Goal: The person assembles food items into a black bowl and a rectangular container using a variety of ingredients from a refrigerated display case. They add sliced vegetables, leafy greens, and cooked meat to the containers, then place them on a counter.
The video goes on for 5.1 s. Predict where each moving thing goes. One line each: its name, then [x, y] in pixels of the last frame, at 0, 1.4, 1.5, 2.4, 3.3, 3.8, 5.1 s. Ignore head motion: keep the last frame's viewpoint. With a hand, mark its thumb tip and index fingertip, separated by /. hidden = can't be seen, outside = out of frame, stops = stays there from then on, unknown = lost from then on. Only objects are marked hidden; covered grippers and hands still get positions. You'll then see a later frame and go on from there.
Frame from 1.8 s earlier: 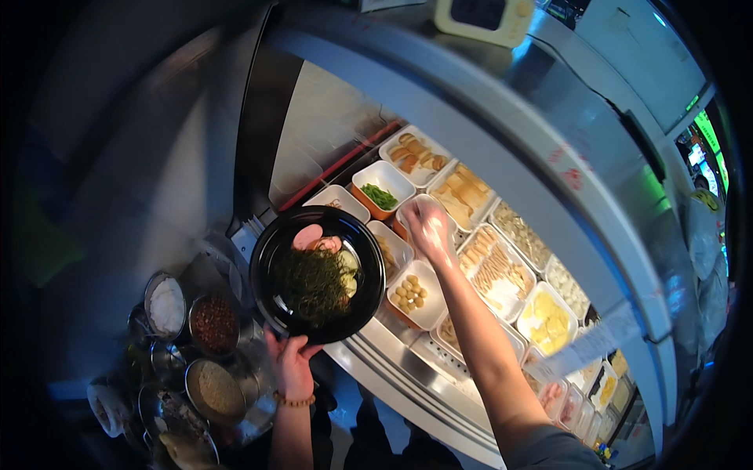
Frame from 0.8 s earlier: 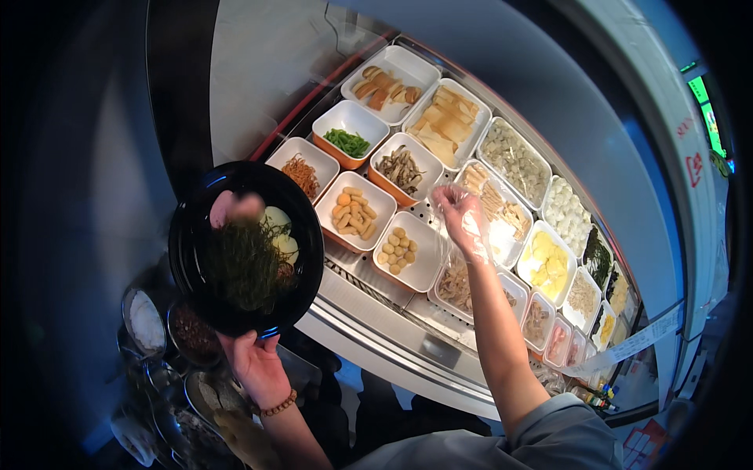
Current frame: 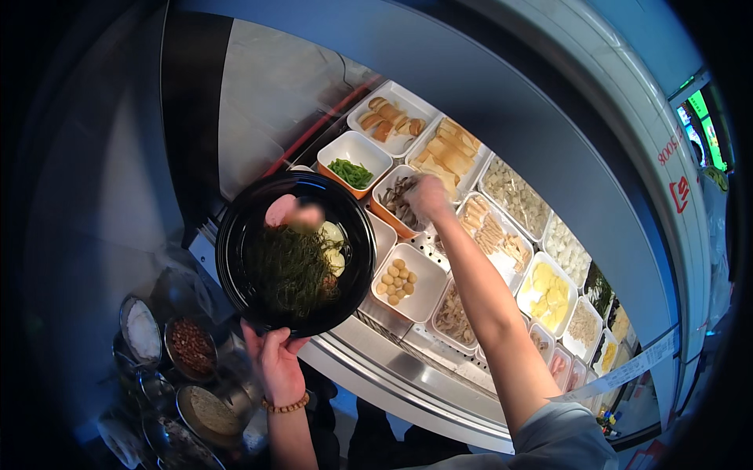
round black bowl: [295, 255] [354, 218] [337, 217] [319, 218] [360, 243] [469, 376] [454, 445]
handful of gray-brown food strips: [402, 197] [362, 227] [346, 223] [327, 224] [364, 251] [483, 381] [464, 439]
second handful of gray-brown food strips: [399, 204] hidden hidden [405, 200] [382, 256] [482, 374] [458, 425]
left hand: [280, 331]/[252, 302] [338, 285]/[314, 261] [321, 285]/[297, 260] [310, 285]/[280, 261] [332, 319]/[308, 281] [419, 447]/[398, 407] outside
right hand: [407, 195]/[414, 190] [425, 193]/[422, 190] [415, 207]/[417, 204] [407, 194]/[412, 192] [405, 265]/[403, 244] [511, 444]/[516, 433] [517, 396]/[527, 380]

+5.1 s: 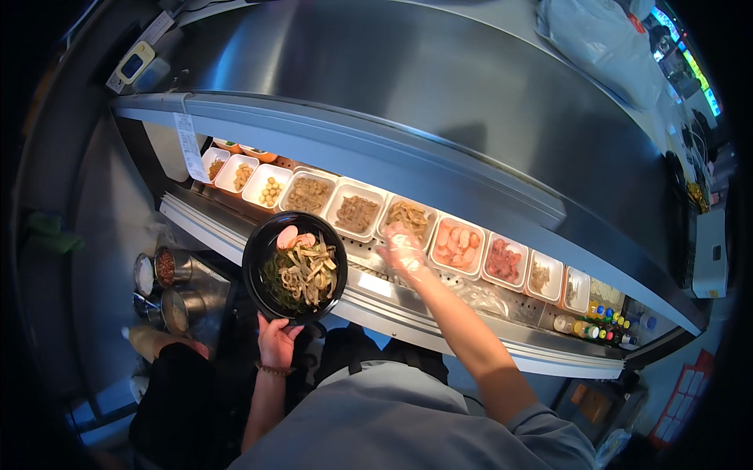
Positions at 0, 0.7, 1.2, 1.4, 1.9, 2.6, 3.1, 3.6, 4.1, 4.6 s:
round black bowl: [294, 268] [264, 257] [266, 243] [263, 243] [266, 237] [279, 231] [268, 242] [258, 242] [283, 231] [254, 258]
handful of gray-brown food strips: [308, 269] [276, 260] [279, 244] [275, 245] [274, 236] [286, 234] [279, 244] [269, 245] [294, 234] [266, 261]
second handful of gray-brown food strips: [315, 266] [282, 256] [285, 241] [280, 241] [280, 232] [291, 230] [284, 241] [274, 242] [299, 231] [271, 257]
clear food tub lid: [355, 211] [403, 214] [397, 217] [397, 217] [397, 217] [397, 217] [397, 217] [397, 217] [379, 223] [400, 224]
handful of brown meat pieces: [355, 213] [355, 213] [355, 213] [349, 222] [357, 218] [275, 215] [255, 237] [245, 239] [268, 229] [238, 259]
left hand: [283, 320]/[270, 298] [253, 307]/[243, 287] [253, 291]/[244, 272] [250, 291]/[240, 272] [252, 282]/[242, 264] [264, 276]/[254, 257] [252, 288]/[242, 269] [246, 290]/[235, 271] [265, 279]/[258, 259] [247, 308]/[235, 289]
right hand: [380, 249]/[386, 233] [407, 247]/[409, 239] [357, 219]/[362, 210] [352, 218]/[355, 215] [353, 209]/[368, 211] [280, 212]/[290, 215] [353, 218]/[360, 212] [357, 210]/[358, 211] [343, 189]/[350, 183] [385, 245]/[391, 235]

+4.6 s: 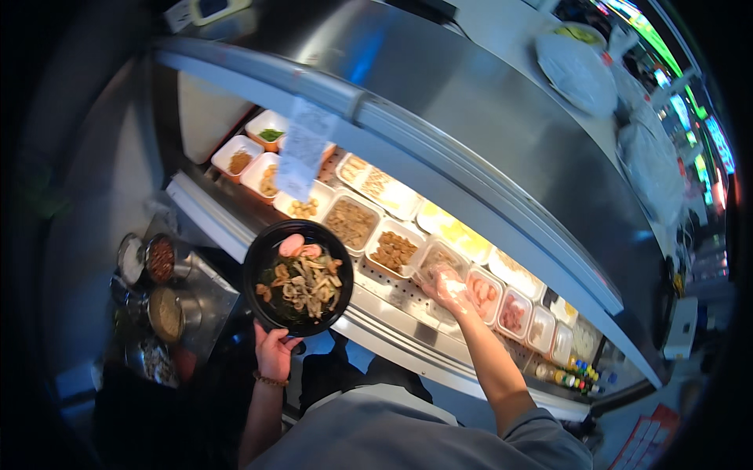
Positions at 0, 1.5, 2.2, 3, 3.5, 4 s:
round black bowl: [298, 277] [277, 283] [186, 261] [127, 303] [119, 319] [140, 345]
handful of gray-brown food strips: [312, 283] [303, 285] [202, 261] [138, 299] [129, 307] hidden
second handful of gray-brown food strips: [319, 281] [310, 283] [208, 258] [154, 288] [129, 303] hidden
clear food tub lid: [438, 268] [399, 256] stops
left hand: [283, 331]/[267, 307] [272, 331]/[260, 306] [198, 317]/[183, 301] [155, 344]/[159, 345] [155, 339]/[150, 332] [167, 348]/[162, 337]
right hand: [425, 286]/[431, 278] [433, 311]/[436, 310] [433, 313]/[435, 313] [435, 308]/[438, 305] [422, 321]/[429, 325] [406, 318]/[415, 322]

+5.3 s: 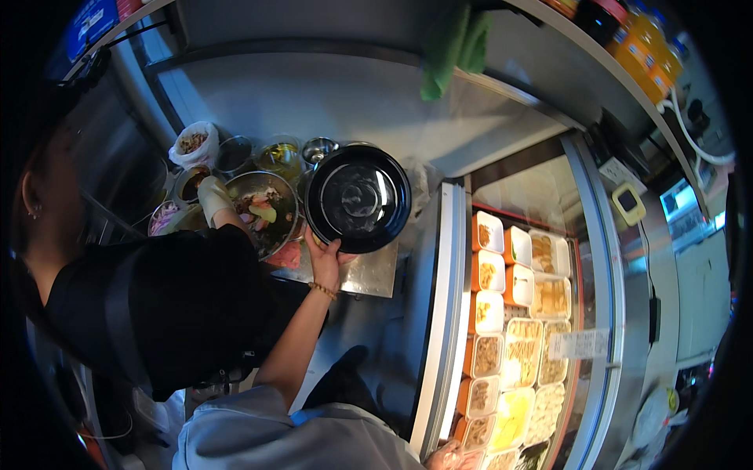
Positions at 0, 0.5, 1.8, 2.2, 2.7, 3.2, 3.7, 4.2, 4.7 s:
round black bowl: [358, 199] [333, 427] [162, 365] [154, 345] stops
black rectangular container: hidden [133, 353] [119, 336] [116, 387] stops
left hand: [337, 241]/[310, 220] [281, 421]/[283, 391] [172, 384]/[170, 378] [165, 411]/[166, 406] [113, 396]/[117, 399] [141, 402]/[145, 403] [225, 410]/[228, 410] [380, 463]/[384, 456] [309, 459]/[313, 445]
right hand: [450, 434]/[447, 438] [443, 431]/[441, 432] [142, 336]/[143, 336] [124, 390]/[127, 386] [198, 394]/[200, 392] [190, 391]/[194, 391] [265, 448]/[235, 425] outside outside

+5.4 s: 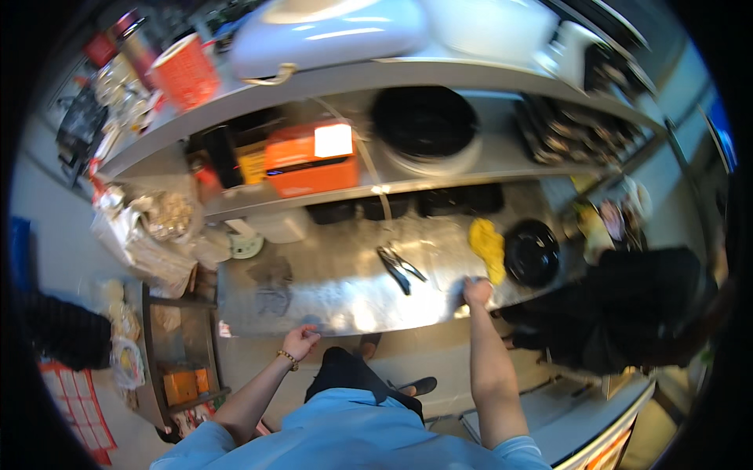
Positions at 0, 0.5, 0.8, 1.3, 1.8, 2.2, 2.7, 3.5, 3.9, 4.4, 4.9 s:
clear rectangular takeaway lid: [440, 276] [430, 272] [352, 309] [207, 393] [246, 322] [259, 295] [294, 304] [294, 244] [305, 289] [301, 287] [379, 148]
gray cleaning cloth: [272, 286] [272, 286] [272, 286] [271, 286] [218, 300] [271, 275] [305, 304] [330, 287] [296, 223] [322, 287] [390, 299]
left hand: [320, 333]/[315, 324] [314, 283]/[302, 266] [327, 295]/[327, 295] [191, 394]/[190, 398] [244, 324]/[244, 325] [220, 294]/[227, 299] [273, 293]/[263, 277] [274, 284]/[267, 263] [272, 305]/[264, 279] [274, 297]/[236, 275] [324, 131]/[330, 106]
right hand: [469, 278]/[479, 282] [482, 300]/[485, 301] [398, 286]/[400, 282] [276, 307]/[277, 285] [245, 317]/[237, 302] [282, 271]/[284, 262] [327, 295]/[324, 292] [286, 296]/[289, 258] [289, 242]/[306, 210] [342, 295]/[336, 287] [378, 283]/[390, 258]

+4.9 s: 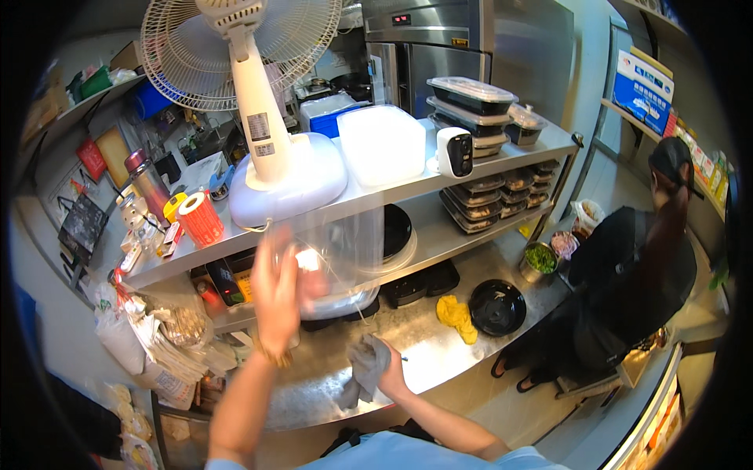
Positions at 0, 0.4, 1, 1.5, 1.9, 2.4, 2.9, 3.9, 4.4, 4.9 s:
clear rectangular takeaway lid: [333, 261] [362, 129] hidden hidden hidden hidden hidden hidden hidden hidden
gray cleaning cloth: [365, 369] [344, 375] [317, 387] [272, 387] hidden hidden hidden hidden hidden hidden
left hand: [292, 256]/[292, 240] [336, 119]/[332, 123] [315, 394]/[316, 378] [151, 396]/[174, 384] [145, 394]/[152, 393] [130, 339]/[137, 339] [157, 229]/[164, 230] [301, 153]/[306, 156] [303, 159]/[304, 163] [184, 261]/[185, 271]
right hand: [353, 361]/[359, 341] [339, 375]/[351, 363] [311, 379]/[314, 390] [263, 378]/[280, 377] [184, 401]/[191, 398] [196, 311]/[202, 312] [278, 237]/[284, 240] [390, 106]/[399, 90] [314, 117]/[320, 117] [169, 246]/[168, 253]

